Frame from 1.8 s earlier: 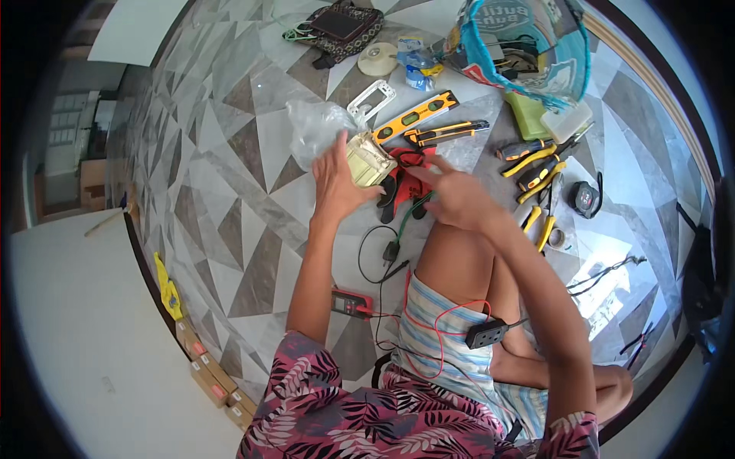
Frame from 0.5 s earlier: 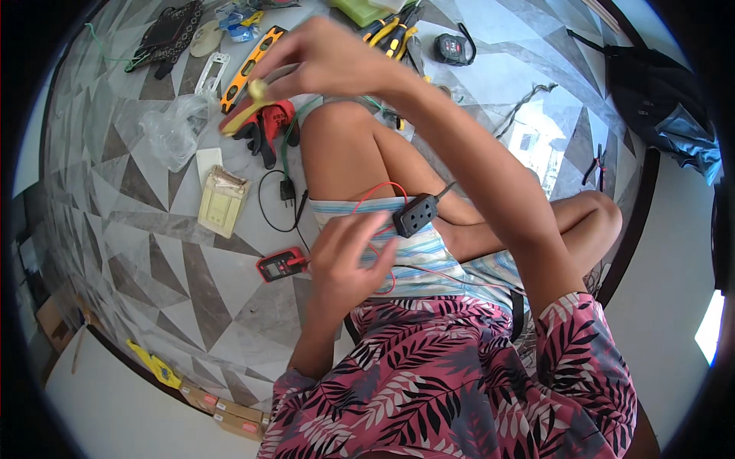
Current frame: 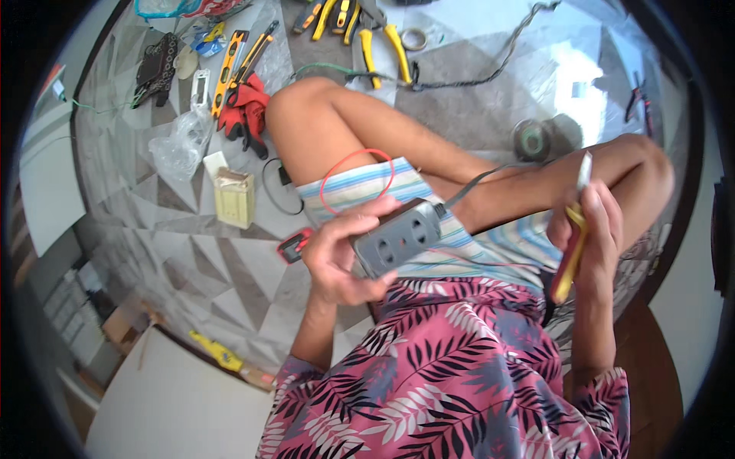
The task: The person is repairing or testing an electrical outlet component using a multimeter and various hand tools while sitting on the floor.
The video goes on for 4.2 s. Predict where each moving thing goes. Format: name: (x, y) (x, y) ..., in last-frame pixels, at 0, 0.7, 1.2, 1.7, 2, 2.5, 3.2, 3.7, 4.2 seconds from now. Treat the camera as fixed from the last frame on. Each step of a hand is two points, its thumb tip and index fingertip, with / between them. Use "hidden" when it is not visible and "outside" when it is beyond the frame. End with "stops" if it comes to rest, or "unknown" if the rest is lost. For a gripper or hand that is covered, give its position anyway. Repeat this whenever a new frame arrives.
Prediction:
yellow and red cable knife: (573, 235) (520, 272) (498, 288) (498, 290) (509, 301) (505, 301) (488, 303) (496, 319) (490, 308)
black extension outlet with cord: (397, 238) (409, 278) (397, 270) (427, 274) (434, 282) (440, 276) (427, 270) (436, 277) (438, 275)
left hand: (400, 266)/(385, 219) (411, 305)/(381, 270) (401, 311)/(366, 254) (432, 308)/(424, 277) (439, 297)/(440, 293) (437, 288)/(447, 285) (439, 288)/(412, 265) (439, 292)/(426, 280) (443, 301)/(423, 263)
right hand: (591, 186)/(568, 202) (523, 276)/(509, 248) (494, 291)/(489, 272) (483, 296)/(488, 287) (481, 296)/(488, 289) (477, 297)/(485, 288) (478, 298)/(487, 301) (467, 282)/(475, 286) (474, 305)/(480, 305)

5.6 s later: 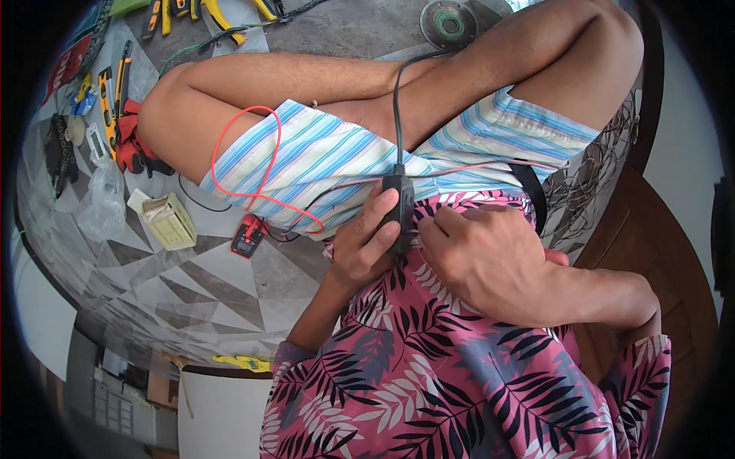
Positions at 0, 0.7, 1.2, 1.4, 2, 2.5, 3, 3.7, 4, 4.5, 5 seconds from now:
yellow and red cable knife: (482, 241) (463, 280) (476, 270) (470, 269) (473, 268) (479, 257) (476, 229) (442, 267) (449, 257) (476, 182) outside
black extension outlet with cord: (397, 215) (366, 213) (374, 210) (372, 208) (379, 206) (365, 211) (329, 248) (335, 271) (339, 266) (251, 170) (283, 146)
left hand: (402, 230)/(393, 224) (392, 242)/(332, 207) (392, 227)/(338, 214) (394, 222)/(348, 212) (396, 221)/(357, 218) (392, 239)/(338, 217) (328, 306)/(298, 218) (337, 345)/(285, 241) (333, 341)/(290, 238) (256, 194)/(214, 165) (292, 191)/(251, 166)
right hand: (446, 256)/(446, 241) (418, 248)/(425, 252) (404, 237)/(422, 241) (400, 227)/(411, 232) (403, 230)/(417, 237) (415, 239)/(427, 257) (448, 244)/(432, 222) (422, 290)/(393, 263) (431, 280)/(406, 252) (468, 206)/(447, 162) outside

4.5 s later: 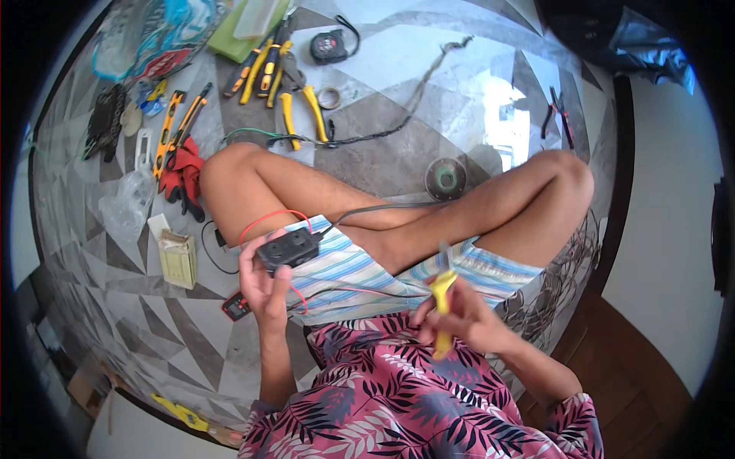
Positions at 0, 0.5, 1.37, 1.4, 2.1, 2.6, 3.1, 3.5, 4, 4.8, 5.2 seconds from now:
yellow and red cable knife: (442, 301) (486, 91) (478, 123) stops
black extension outlet with cord: (288, 250) (315, 242) (345, 219) (347, 220) (351, 240) (355, 233) stops
red and black multimeter: (237, 305) (237, 305) (237, 305) (237, 305) (249, 298) (253, 304) (261, 311) (278, 349) (273, 354) stops
black test probe with lead: hidden hidden (258, 266) (258, 266) (258, 266) (258, 266) (258, 266) (258, 266) (258, 265) (233, 293) (207, 340)
green cord with black plug: (219, 236) (219, 236) (219, 236) (219, 236) (219, 236) (219, 236) (235, 249) (211, 233) (220, 222) (226, 221) (226, 221)
left hand: (285, 268)/(260, 233) (308, 276)/(289, 248) (244, 260)/(239, 258) (246, 254)/(240, 253) (236, 298)/(235, 296) (262, 299)/(262, 287) (272, 320)/(253, 300) (287, 358)/(267, 342) (248, 286)/(246, 280) (232, 302)/(231, 294) (202, 349)/(198, 344)
right hand: (433, 316)/(425, 284) (479, 106)/(486, 93) (356, 223)/(331, 210) (357, 227)/(330, 215) (321, 254)/(306, 240) (259, 262)/(248, 259) (242, 258)/(244, 258) (215, 242)/(216, 240) (231, 247)/(225, 248) (257, 279)/(253, 275) (260, 237)/(240, 222)

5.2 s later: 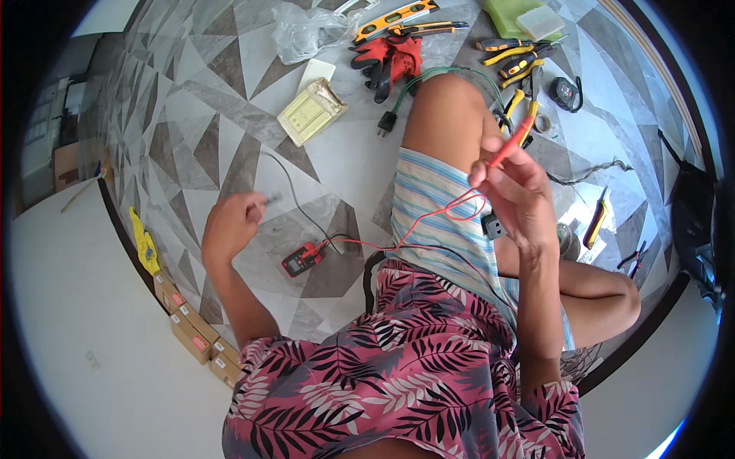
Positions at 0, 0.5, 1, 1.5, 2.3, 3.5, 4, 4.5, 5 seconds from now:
red test probe with lead: (512, 142) (625, 240) (357, 246) (212, 221) (281, 119) (381, 163) (375, 204) (394, 213) (417, 279)
black test probe with lead: (266, 201) (287, 185) (359, 210) (227, 194) (277, 99) (369, 138) (355, 180) (371, 182) (374, 214)
thin red and black twin wire: (446, 249) (446, 249) (446, 249) (417, 244) (471, 250) (515, 251) (480, 236) (485, 239) (466, 235)
left hand: (261, 204)/(256, 198) (302, 187)/(302, 152) (376, 273)/(388, 243) (191, 207)/(207, 238) (281, 124)/(292, 115) (382, 168)/(384, 156) (376, 213)/(381, 200) (390, 212)/(394, 201) (399, 245)/(395, 232)
right hand: (494, 170)/(480, 144) (608, 274)/(600, 269) (370, 288)/(365, 272) (428, 247)/(426, 243) (470, 252)/(477, 245) (531, 243)/(533, 236) (413, 242)/(412, 223) (407, 214)/(407, 202) (419, 269)/(417, 266)

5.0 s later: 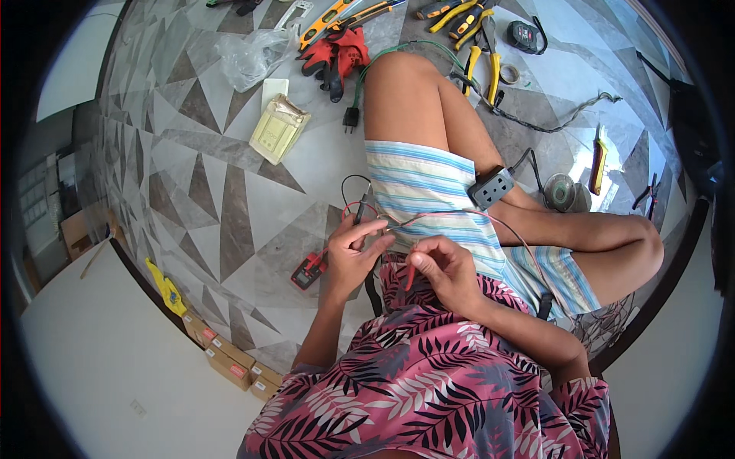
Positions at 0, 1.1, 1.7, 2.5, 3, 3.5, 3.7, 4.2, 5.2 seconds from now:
red test probe with lead: (411, 269) (399, 245) (411, 253) (427, 248) (516, 241) (503, 236) (497, 242) (504, 243) (502, 204)
black test probe with lead: (359, 212) (366, 237) (372, 250) (402, 252) (377, 237) (381, 227) (383, 223) (386, 218) (386, 186)
thin red and black twin wire: (454, 212) (448, 210) (448, 210) (448, 210) (448, 210) (448, 208) (451, 208) (452, 202) (447, 192)
left hand: (388, 238)/(382, 225) (353, 244)/(365, 226) (379, 253)/(383, 240) (400, 257)/(402, 243) (386, 229)/(384, 220) (399, 218)/(395, 208) (407, 214)/(401, 205) (410, 199)/(405, 196) (410, 171)/(405, 170)
right hand: (410, 258)/(409, 256) (400, 252)/(393, 239) (415, 259)/(411, 247) (429, 256)/(427, 243) (503, 240)/(523, 232) (494, 225)/(512, 216) (493, 230)/(504, 215) (493, 225)/(500, 210) (495, 208)/(497, 194)

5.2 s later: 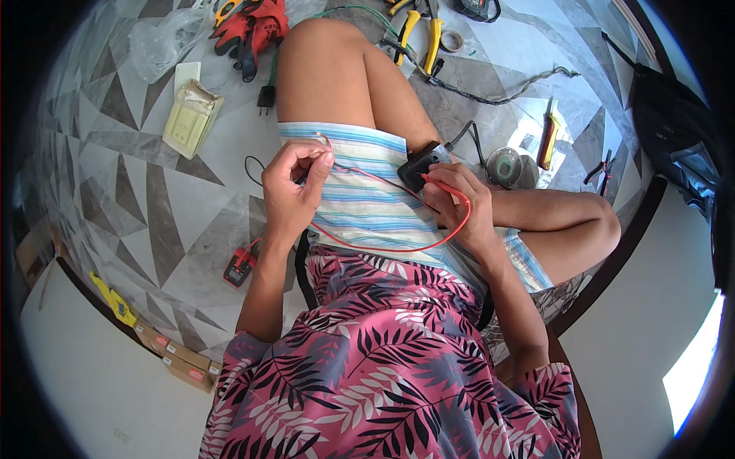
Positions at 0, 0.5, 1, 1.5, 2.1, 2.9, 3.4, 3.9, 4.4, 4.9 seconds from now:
red test probe with lead: (439, 185) (451, 178) (455, 176) (450, 177) (446, 177) (442, 184) (442, 184) (442, 184) (440, 190) (430, 158)
black test probe with lead: (302, 174) (330, 154) (336, 150) (334, 150) (332, 153) (331, 151) (331, 152) (326, 157) (322, 162) hidden
thin red and black twin wire: (373, 177) (375, 172) (377, 168) (378, 164) (378, 165) (379, 167) (379, 167) (378, 171) (376, 176) (402, 180)
left hand: (329, 154)/(324, 153) (348, 145)/(344, 143) (353, 143)/(341, 140) stops
right hand: (430, 189)/(432, 174) (444, 187)/(438, 169) (445, 174)/(442, 164) (441, 173)/(440, 165) (435, 174)/(431, 166) (438, 176)/(431, 167) (437, 176)/(431, 168) (436, 175)/(430, 166) (431, 188)/(426, 174) (418, 153)/(423, 140)

